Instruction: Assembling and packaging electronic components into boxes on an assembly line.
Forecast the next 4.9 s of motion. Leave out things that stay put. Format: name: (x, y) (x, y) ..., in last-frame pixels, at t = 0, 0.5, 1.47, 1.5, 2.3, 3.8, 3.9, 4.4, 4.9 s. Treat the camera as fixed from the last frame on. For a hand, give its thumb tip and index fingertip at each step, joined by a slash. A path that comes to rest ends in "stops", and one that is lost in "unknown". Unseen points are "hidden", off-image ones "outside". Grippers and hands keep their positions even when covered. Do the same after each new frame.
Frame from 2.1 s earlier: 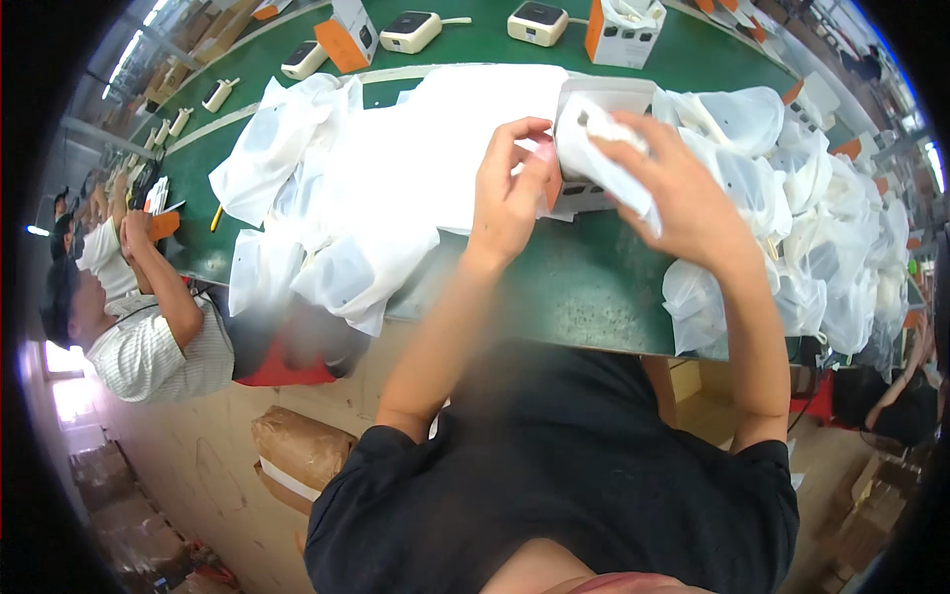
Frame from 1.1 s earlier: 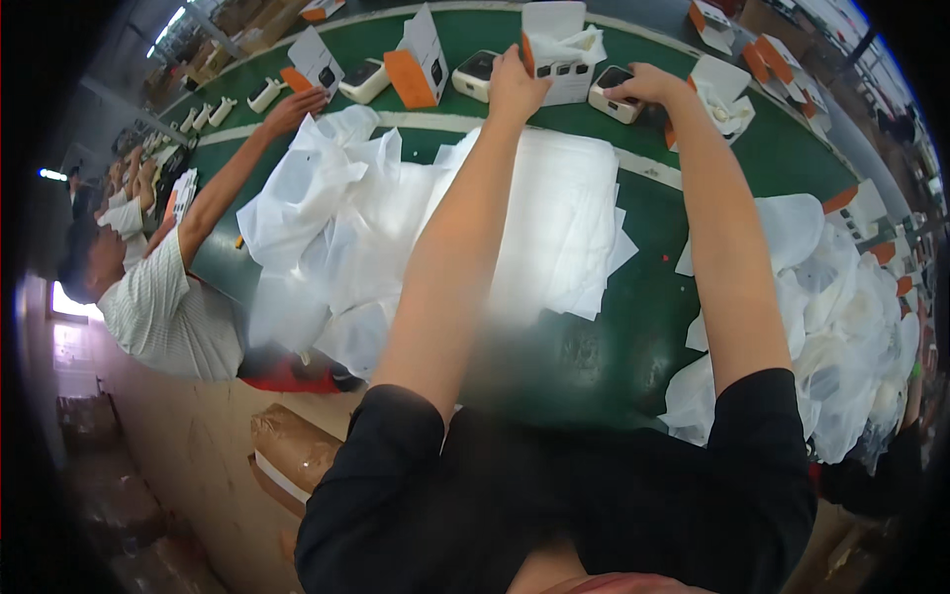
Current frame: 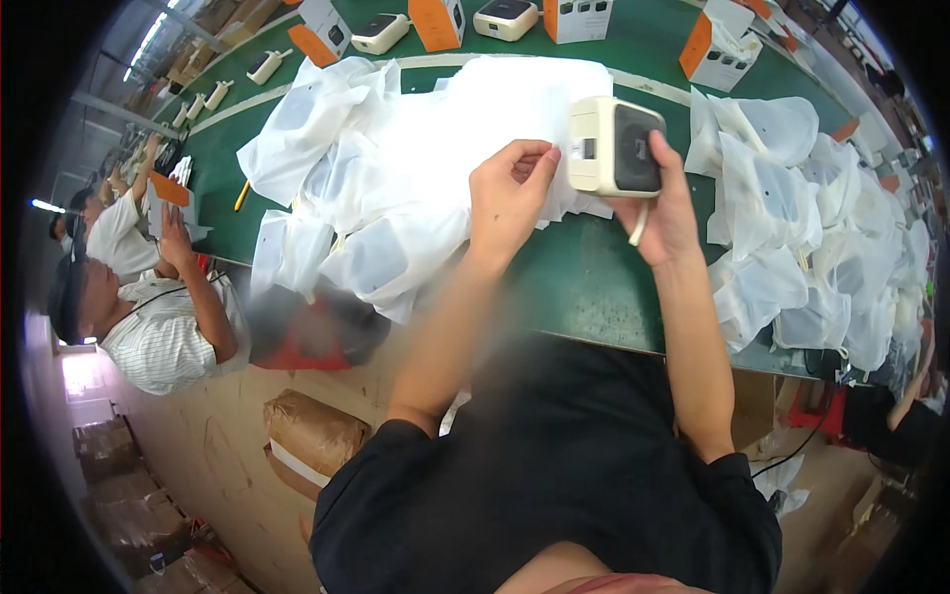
cream device with black face: (616, 147) (594, 116) (627, 143) (632, 143) outside hidden hidden hidden hidden
white protective bag: (527, 141) (564, 117) (641, 111) (645, 111) outside (697, 3) stops
orange and white carton: (436, 21) (436, 21) (472, 28) (484, 30) (511, 19) (560, 9) stops
cream device with black face: (505, 18) (505, 18) (505, 18) (505, 18) (505, 18) (570, 158) (578, 145) (596, 122) (634, 124)
white protective bag: hidden hidden hidden hidden hidden (517, 136) (529, 107) (531, 108) (540, 125)
left hand: (551, 159)/(547, 157) (597, 156)/(602, 157) outside (471, 3)/outside (472, 2)/(478, 7) (506, 117)/(517, 120) (536, 122)/(542, 125) (566, 124)/(565, 137) (546, 107)/(543, 104)
right hand: (656, 134)/(618, 128) (605, 108)/(613, 93) (651, 142)/(655, 123) (651, 143)/(655, 124) (519, 14)/outside (563, 163)/(578, 129) (559, 155)/(583, 120) (587, 117)/(614, 108) (645, 114)/(630, 88)

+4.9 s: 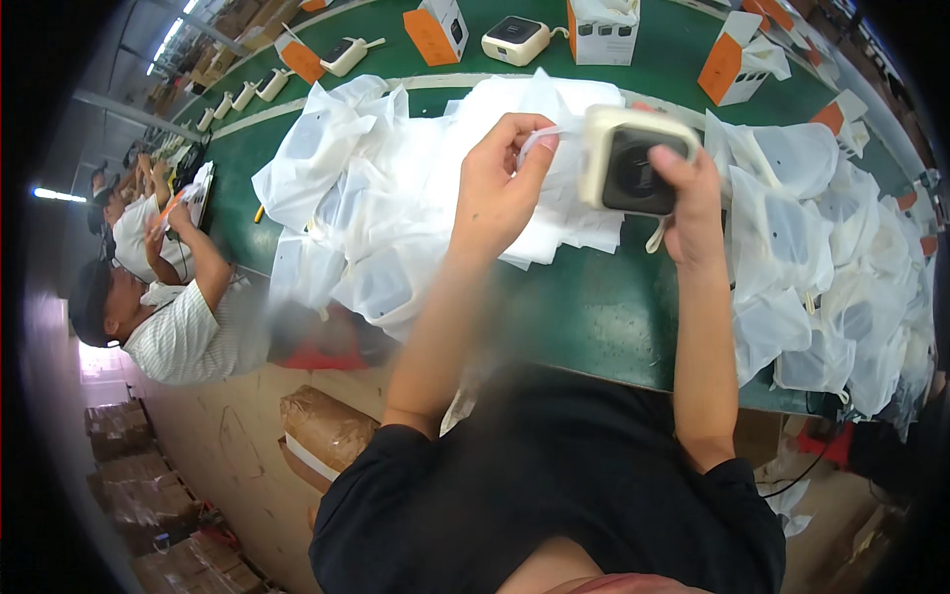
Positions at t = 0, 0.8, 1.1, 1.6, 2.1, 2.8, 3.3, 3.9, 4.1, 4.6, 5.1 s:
cream device with black face: (638, 162) (619, 212) (614, 196) (611, 183) (591, 178) (565, 151) (568, 146) (663, 112) (647, 106) outside hidden
white protective bag: (546, 156) (536, 203) (536, 200) (562, 183) (550, 152) (547, 191) (559, 186) (665, 114) (656, 123) outside (626, 20)
orange and white carton: (435, 33) (435, 33) (435, 33) (435, 33) (435, 33) (435, 33) (435, 33) (435, 33) (551, 28) (583, 36) (597, 44)
left hand: (552, 138)/(551, 134) (547, 237)/(555, 229) (539, 229)/(532, 213) (597, 232)/(595, 218) (568, 177)/(561, 184) (535, 142)/(524, 157) (531, 135)/(527, 133) outside (567, 9)/outside (547, 10)/(543, 20) outside/(551, 13)
right hand: (654, 147)/(642, 116) (614, 228)/(605, 160) (613, 191)/(615, 141) (601, 176)/(629, 143) (587, 159)/(583, 137) (550, 191)/(604, 112) (597, 185)/(582, 142) (694, 137)/(677, 112) (673, 121)/(671, 99) outside (634, 14)/outside

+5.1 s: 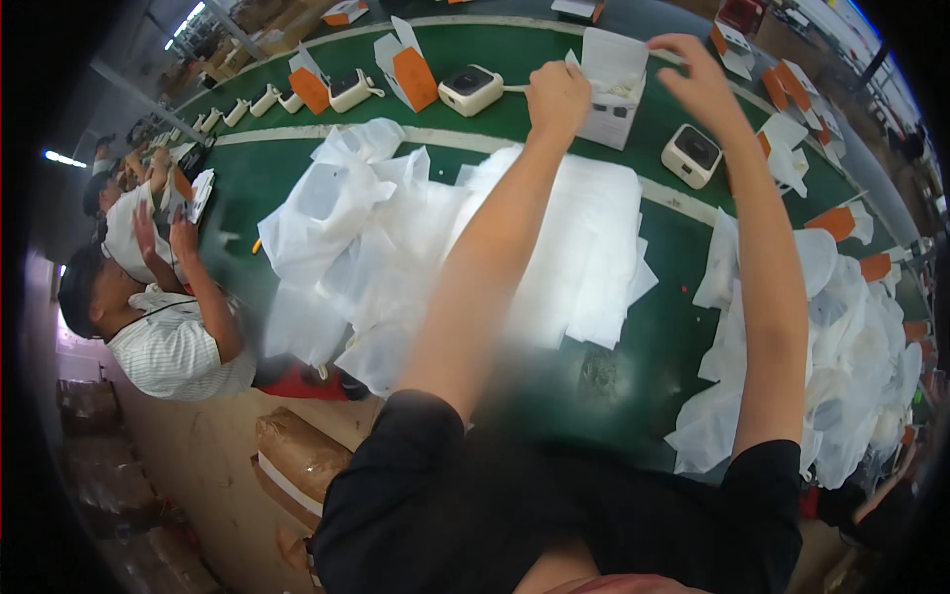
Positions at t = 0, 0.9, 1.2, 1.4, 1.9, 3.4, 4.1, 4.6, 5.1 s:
orange and white carton: (609, 107) (753, 184) stops
cream device with black face: (692, 154) (707, 197) (602, 308) (610, 291) (628, 259) hidden hidden hidden hidden
white protective bag: hidden (547, 266) (555, 256) (559, 252) (601, 233) hidden hidden hidden hidden
device in white bag: hidden hidden (730, 430) (730, 430) (730, 430) (734, 430) (857, 335) (862, 327) hidden
cream device with black face: (471, 89) (471, 89) (471, 89) (471, 89) (471, 89) (471, 89) (471, 89) (471, 89) (607, 112)
white protective bag: hidden hidden hidden hidden hidden hidden hidden (557, 267) (542, 251)
left hand: (576, 64)/(572, 78) (536, 252)/(532, 252) (549, 260)/(558, 267) (568, 277)/(572, 283) (613, 308)/(606, 308) (816, 310)/(810, 284) (766, 241)/(758, 223) (569, 254)/(554, 240) (551, 266)/(545, 261)
right hand: (656, 90)/(643, 56) (732, 203)/(713, 172) (589, 315)/(608, 264) (588, 304)/(625, 247) (636, 261)/(650, 239) (684, 434)/(721, 418) (841, 338)/(864, 302) (866, 321)/(889, 277) (602, 101)/(632, 93)

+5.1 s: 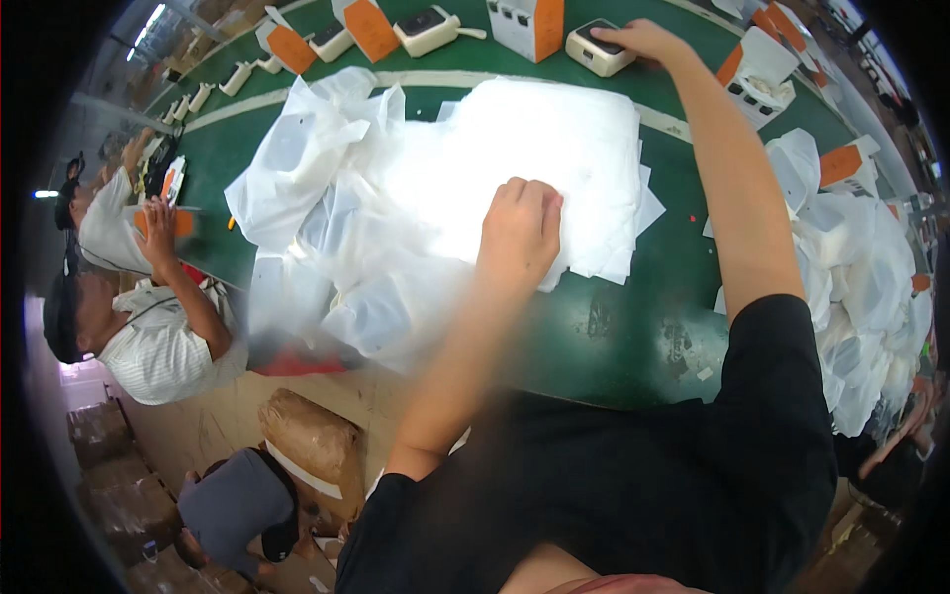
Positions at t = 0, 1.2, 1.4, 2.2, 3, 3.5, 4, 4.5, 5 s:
cream device with black face: (601, 48) (623, 136) (632, 114) hidden hidden hidden hidden hidden hidden
white protective bag: (549, 178) (630, 162) (657, 148) outside (787, 84) stops
orange and white carton: (525, 25) (525, 25) (525, 25) (587, 33) (771, 90) stops
cream device with black face: (426, 30) (426, 30) (426, 30) (426, 30) (426, 30) (507, 25) (612, 194) (684, 148) (739, 45)
white protective bag: hidden hidden hidden hidden (523, 156) (507, 151) (570, 188) (640, 109) (717, 58)
orange and white carton: (368, 27) (368, 27) (368, 27) (368, 27) (368, 27) (368, 27) (368, 27) (368, 27) (498, 24)
left hand: (556, 202)/(548, 196) (613, 145)/(618, 145) (641, 79)/(647, 80) outside/(551, 7) (530, 162)/(526, 162) (528, 152)/(527, 153) (612, 190)/(607, 186) (626, 96)/(633, 102) outside
right hand: (595, 37)/(625, 31) (698, 187)/(681, 124) (619, 185)/(640, 114) (589, 34)/(586, 6) (535, 13)/(538, 9) (524, 25)/(544, 19) (601, 168)/(602, 135) (593, 171)/(601, 117) (697, 87)/(714, 65)

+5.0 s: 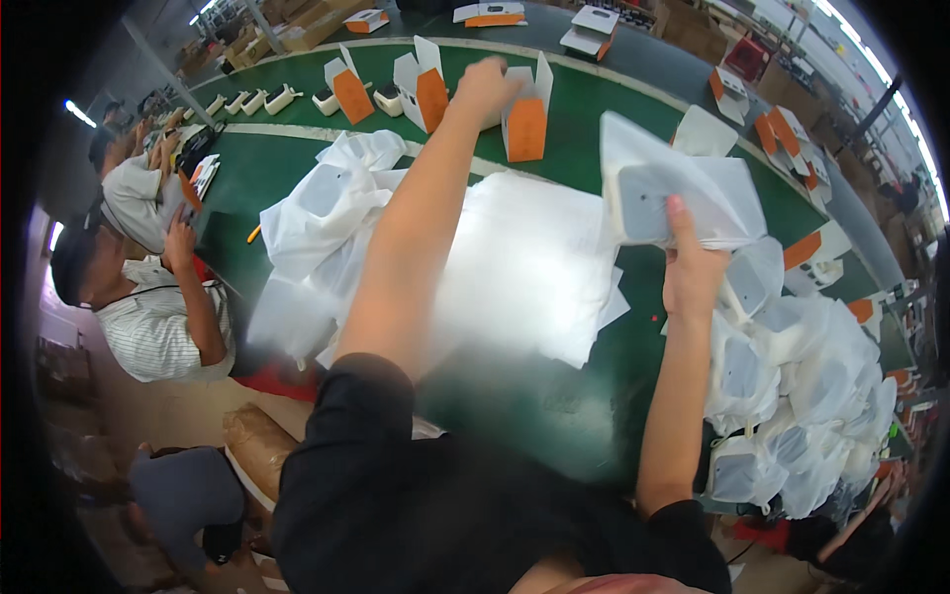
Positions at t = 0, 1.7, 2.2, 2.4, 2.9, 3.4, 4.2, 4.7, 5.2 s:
white protective bag: (675, 190) (671, 161) (661, 170) stops
orange and white carton: (524, 119) (633, 156) (651, 173) stops
cream device with black face: (398, 124) (398, 124) (398, 124) (398, 124) (549, 129) (503, 253) (557, 255) (601, 242) (588, 120)
white protective bag: hidden hidden (533, 267) (538, 260) (530, 241) (513, 233) (596, 218) (634, 225) (612, 109)
orange and white carton: (422, 92) (422, 92) (422, 92) (422, 92) (422, 92) (422, 92) (422, 92) (536, 126) (598, 153)
left hand: (515, 70)/(498, 68) (624, 159)/(635, 146) (547, 286)/(530, 281) (549, 268)/(538, 265) (535, 252)/(532, 250) (531, 238)/(531, 233) (618, 219)/(626, 221) (526, 90)/(510, 89) (574, 116)/(572, 126)
right hand: (675, 203)/(698, 182) (677, 166)/(690, 139) (658, 189)/(661, 176) (665, 194)/(665, 181) (540, 116)/(566, 117) (601, 224)/(586, 217) (585, 257)/(594, 215) (678, 213)/(650, 196) (612, 141)/(618, 115)

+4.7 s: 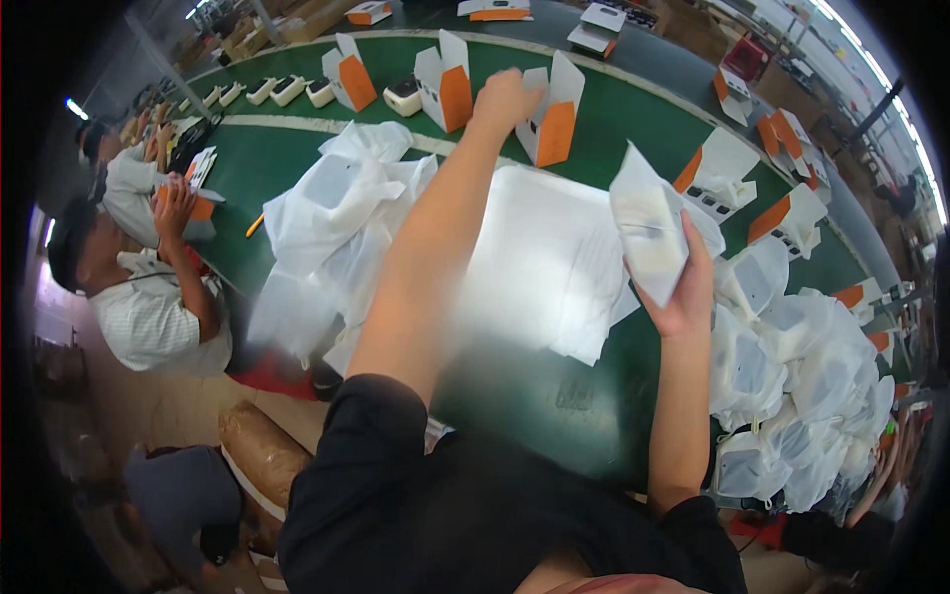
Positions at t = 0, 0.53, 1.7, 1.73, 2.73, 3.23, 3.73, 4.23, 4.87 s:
cream device with black face: (653, 238) (621, 119) hidden hidden hidden hidden hidden hidden hidden
white protective bag: (649, 223) (626, 108) (653, 132) stops
orange and white carton: (549, 122) (611, 151) (648, 135) stops
cream device with black face: (469, 105) (469, 105) (551, 121) (538, 125) (591, 270) (632, 238) (624, 248) (592, 220) (633, 240)
white protective bag: hidden hidden (541, 252) (530, 254) (556, 252) (519, 231) (529, 217) (572, 233) (610, 221)
left hand: (539, 86)/(522, 84) (587, 113)/(584, 123) (545, 278)/(540, 277) (537, 278)/(532, 277) (572, 282)/(568, 280) (607, 198)/(607, 204) (608, 240)/(603, 239) (558, 175)/(575, 181) (631, 205)/(619, 216)
right hand: (692, 212)/(664, 195) (625, 139)/(631, 114) (543, 103)/(565, 103) (535, 113)/(558, 117) (585, 269)/(588, 243) (646, 226)/(638, 188) (616, 245)/(615, 211) (635, 242)/(635, 191) (592, 248)/(624, 210)

